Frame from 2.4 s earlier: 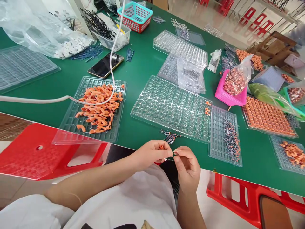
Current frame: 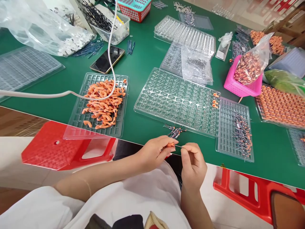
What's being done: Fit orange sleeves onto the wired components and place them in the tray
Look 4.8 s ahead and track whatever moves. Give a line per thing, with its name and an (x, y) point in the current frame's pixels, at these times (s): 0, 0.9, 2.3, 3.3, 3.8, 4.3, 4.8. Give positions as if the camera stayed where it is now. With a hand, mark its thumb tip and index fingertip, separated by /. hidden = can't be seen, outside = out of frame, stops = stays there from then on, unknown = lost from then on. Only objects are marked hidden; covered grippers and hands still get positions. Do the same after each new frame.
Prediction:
orange sleeve: (171, 144) (173, 150) (174, 150) (164, 146) (86, 90) hidden hidden
small wired component: (178, 146) (175, 151) (175, 150) (162, 147) hidden hidden hidden
left hand: (172, 148)/(178, 145) (162, 151)/(176, 145) (168, 153)/(180, 144) (155, 145)/(159, 148) (91, 89)/(95, 88) (206, 100)/(206, 98) (217, 104)/(215, 103)
right hand: (184, 150)/(182, 150) (175, 153)/(174, 151) (176, 154)/(175, 149) (171, 149)/(169, 150) (172, 150)/(169, 147) (189, 153)/(184, 152) (207, 161)/(202, 160)

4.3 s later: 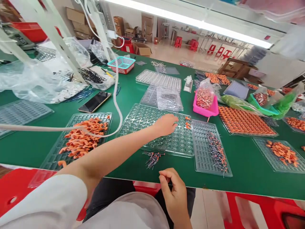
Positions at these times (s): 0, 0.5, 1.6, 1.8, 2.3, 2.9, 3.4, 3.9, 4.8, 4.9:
orange sleeve: (188, 124) (188, 125) (139, 157) (137, 159) (141, 163) (140, 171) (137, 175) (135, 176) (136, 170) (138, 170)
small wired component: hidden hidden (160, 155) (161, 156) (161, 160) (154, 173) (149, 179) (148, 181) (156, 178) (155, 177)
left hand: (175, 124)/(176, 122) (188, 125)/(187, 124) (138, 157)/(141, 155) (138, 156)/(140, 156) (142, 160)/(146, 160) (152, 172)/(151, 178) (149, 175)/(147, 183) (147, 180)/(144, 184) (141, 171)/(145, 171) (142, 171)/(146, 172)
right hand: (163, 178)/(159, 177) (182, 183)/(178, 183) (164, 156)/(162, 156) (166, 160)/(163, 159) (166, 165)/(164, 163) (159, 180)/(154, 173) (154, 182)/(149, 178) (153, 183)/(151, 187) (162, 180)/(161, 183) (161, 180)/(160, 182)

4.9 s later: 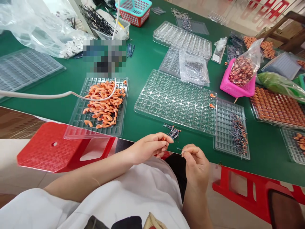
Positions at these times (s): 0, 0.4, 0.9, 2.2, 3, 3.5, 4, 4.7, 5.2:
orange sleeve: (164, 140) (170, 144) (169, 144) (172, 149) (174, 147) (173, 147) (173, 147) (176, 145) (174, 150)
small wired component: (180, 149) (177, 148) (175, 146) (174, 149) (179, 149) (176, 149) (176, 148) (174, 146) (172, 151)
left hand: (170, 143)/(172, 144) (170, 146)/(176, 145) (169, 146)/(175, 144) (165, 148)/(179, 139) (173, 149)/(175, 147) (172, 150)/(175, 146) (173, 150)/(176, 147) (171, 148)/(173, 146) (169, 149)/(167, 154)
right hand: (186, 152)/(185, 154) (182, 151)/(181, 153) (180, 150)/(179, 151) (176, 151)/(172, 148) (181, 152)/(182, 147) (179, 153)/(180, 150) (178, 152)/(179, 149) (181, 150)/(179, 149) (180, 150)/(179, 152)

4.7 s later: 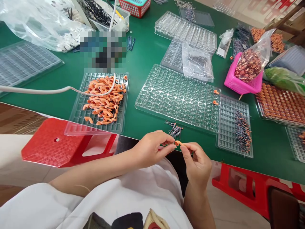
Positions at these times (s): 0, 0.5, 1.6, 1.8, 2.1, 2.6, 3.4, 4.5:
orange sleeve: (178, 143) (176, 148) (168, 148) (158, 141) (92, 99) hidden hidden hidden
orange sleeve: (215, 102) (215, 102) (215, 102) (215, 102) (215, 102) (215, 102) (219, 103) (167, 125)
small wired component: (176, 144) (174, 148) (168, 148) (157, 141) hidden hidden hidden hidden
left hand: (173, 146)/(175, 144) (172, 147)/(169, 152) (166, 151)/(171, 148) (156, 143)/(160, 137) (99, 97)/(101, 94) (172, 100)/(173, 97) (220, 103)/(218, 103) (165, 126)/(169, 123)
right hand: (183, 147)/(182, 147) (183, 148)/(181, 150) (173, 154)/(172, 148) (172, 154)/(173, 143) (179, 149)/(178, 143) (194, 149)/(191, 145) (207, 158)/(207, 155) (183, 130)/(182, 130)

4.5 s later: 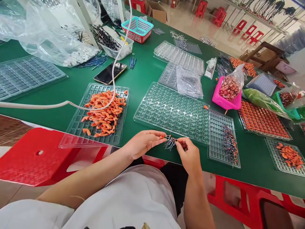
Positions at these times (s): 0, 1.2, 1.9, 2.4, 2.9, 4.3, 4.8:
orange sleeve: (163, 137) (160, 155) (162, 154) (163, 153) (171, 153) (168, 152) (168, 152)
small wired component: (175, 140) (174, 159) (174, 163) (180, 163) (180, 156) (176, 156) (177, 155)
left hand: (162, 139)/(165, 136) (173, 157)/(169, 162) (175, 162)/(166, 163) (173, 158)/(166, 162) (171, 154)/(178, 151) (174, 155)/(176, 148) (175, 156)/(176, 149)
right hand: (177, 142)/(177, 142) (176, 163)/(176, 161) (177, 168)/(177, 166) (187, 167)/(186, 167) (185, 159)/(185, 161) (178, 161)/(180, 159) (179, 160)/(180, 158)

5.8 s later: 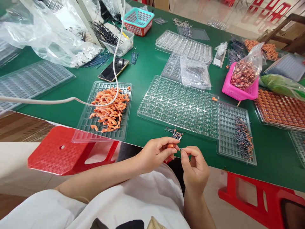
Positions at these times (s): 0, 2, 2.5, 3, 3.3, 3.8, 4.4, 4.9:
orange sleeve: (172, 146) hidden (175, 151) (177, 154) (178, 155) (177, 155) (178, 151) (173, 153)
small wired component: (181, 149) hidden hidden (181, 153) (181, 155) (179, 154) (176, 151) (171, 153)

